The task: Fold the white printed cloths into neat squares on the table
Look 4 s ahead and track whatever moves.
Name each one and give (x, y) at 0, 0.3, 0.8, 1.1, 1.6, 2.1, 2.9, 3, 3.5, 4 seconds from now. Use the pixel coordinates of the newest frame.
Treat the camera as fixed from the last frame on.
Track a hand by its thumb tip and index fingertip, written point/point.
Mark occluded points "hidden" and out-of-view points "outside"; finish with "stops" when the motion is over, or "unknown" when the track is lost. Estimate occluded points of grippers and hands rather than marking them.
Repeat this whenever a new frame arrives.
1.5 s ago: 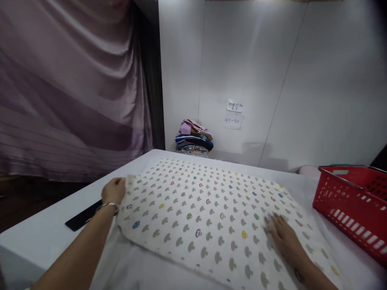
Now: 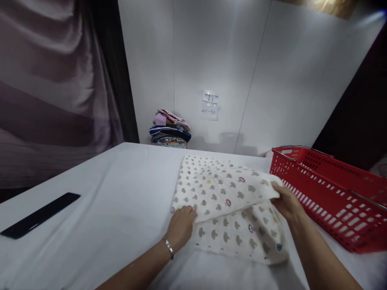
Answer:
white mushroom-print cloth: (225, 201) (222, 202) (222, 200) (220, 199) stops
left hand: (188, 225)/(195, 222) (177, 237)/(187, 234) (172, 225)/(183, 220) (173, 232)/(180, 226) (170, 235)/(175, 230) (171, 233)/(173, 226) (184, 234)/(192, 229) (194, 233)/(201, 232) (205, 230)/(206, 232) (206, 239)/(208, 241)
right hand: (269, 186)/(266, 181) (278, 231)/(277, 229) (281, 213)/(277, 210) (281, 236)/(278, 232) (279, 243)/(285, 247) (283, 243)/(291, 249) (272, 261)/(263, 253) (273, 262)/(262, 252) (273, 260)/(261, 250) (279, 257)/(271, 255)

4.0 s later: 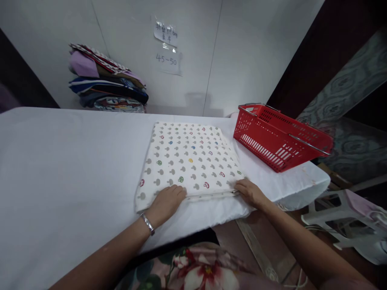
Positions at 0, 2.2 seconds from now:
white mushroom-print cloth: (190, 160) (160, 170)
right hand: (238, 190)/(233, 190) (186, 217)/(166, 211)

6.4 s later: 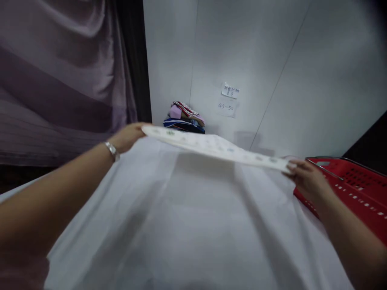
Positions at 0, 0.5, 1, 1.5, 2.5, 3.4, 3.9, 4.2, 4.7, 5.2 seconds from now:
white mushroom-print cloth: (212, 147) (198, 195) (195, 202) (201, 203) stops
left hand: (153, 129)/(152, 128) (143, 196)/(145, 195) (146, 211)/(152, 204) (191, 223)/(193, 222) (190, 224)/(189, 228) (194, 228)/(195, 224) (189, 221)/(194, 224) (194, 224)/(198, 222) (198, 226)/(198, 229) (196, 228)/(199, 231)
right hand: (287, 167)/(292, 164) (266, 235)/(267, 232) (257, 241)/(254, 234) (223, 231)/(219, 226) (223, 236)/(219, 228) (226, 229)/(221, 228) (227, 230)/(219, 226) (230, 231)/(219, 229) (227, 232)/(219, 227) (220, 233)/(215, 228)

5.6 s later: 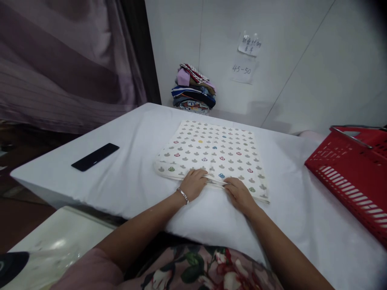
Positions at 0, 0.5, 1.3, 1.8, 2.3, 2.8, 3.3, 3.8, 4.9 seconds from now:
left hand: (206, 183)/(208, 182) (196, 179)/(199, 183) (169, 175)/(172, 175) (163, 177)/(166, 178) (174, 178)/(178, 175) (178, 169)/(181, 168) (178, 175)/(182, 173) (192, 171)/(193, 171) (189, 179)/(191, 179)
right hand: (228, 189)/(224, 189) (228, 190)/(224, 189) (228, 192)/(224, 191) (227, 193)/(223, 191) (226, 191)/(222, 184) (229, 187)/(224, 183) (226, 189)/(220, 186) (228, 182)/(223, 180) (227, 191)/(219, 187)

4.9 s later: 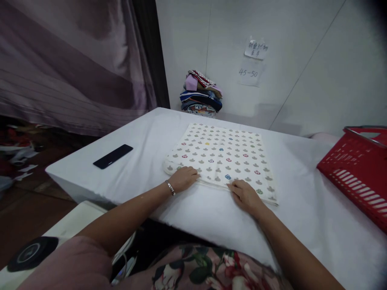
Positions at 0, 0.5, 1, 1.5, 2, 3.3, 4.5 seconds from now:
right hand: (233, 191)/(226, 187) (230, 192)/(226, 186) (233, 188)/(229, 183) (240, 183)/(238, 187) (241, 182)/(239, 184) (247, 178)/(245, 183) (233, 190)/(228, 189)

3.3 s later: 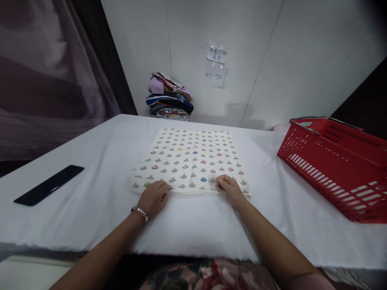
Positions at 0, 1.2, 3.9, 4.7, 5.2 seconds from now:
white mushroom-print cloth: (192, 160) (192, 160) (192, 160) (192, 160) (181, 174)
left hand: (164, 193)/(171, 190) (164, 195)/(171, 192) (163, 198)/(172, 195) (139, 193)/(134, 189) (136, 188)/(140, 192)
right hand: (219, 179)/(219, 185) (208, 195)/(204, 194) (244, 197)/(242, 186) (167, 206)/(160, 196) (141, 194)/(137, 192)

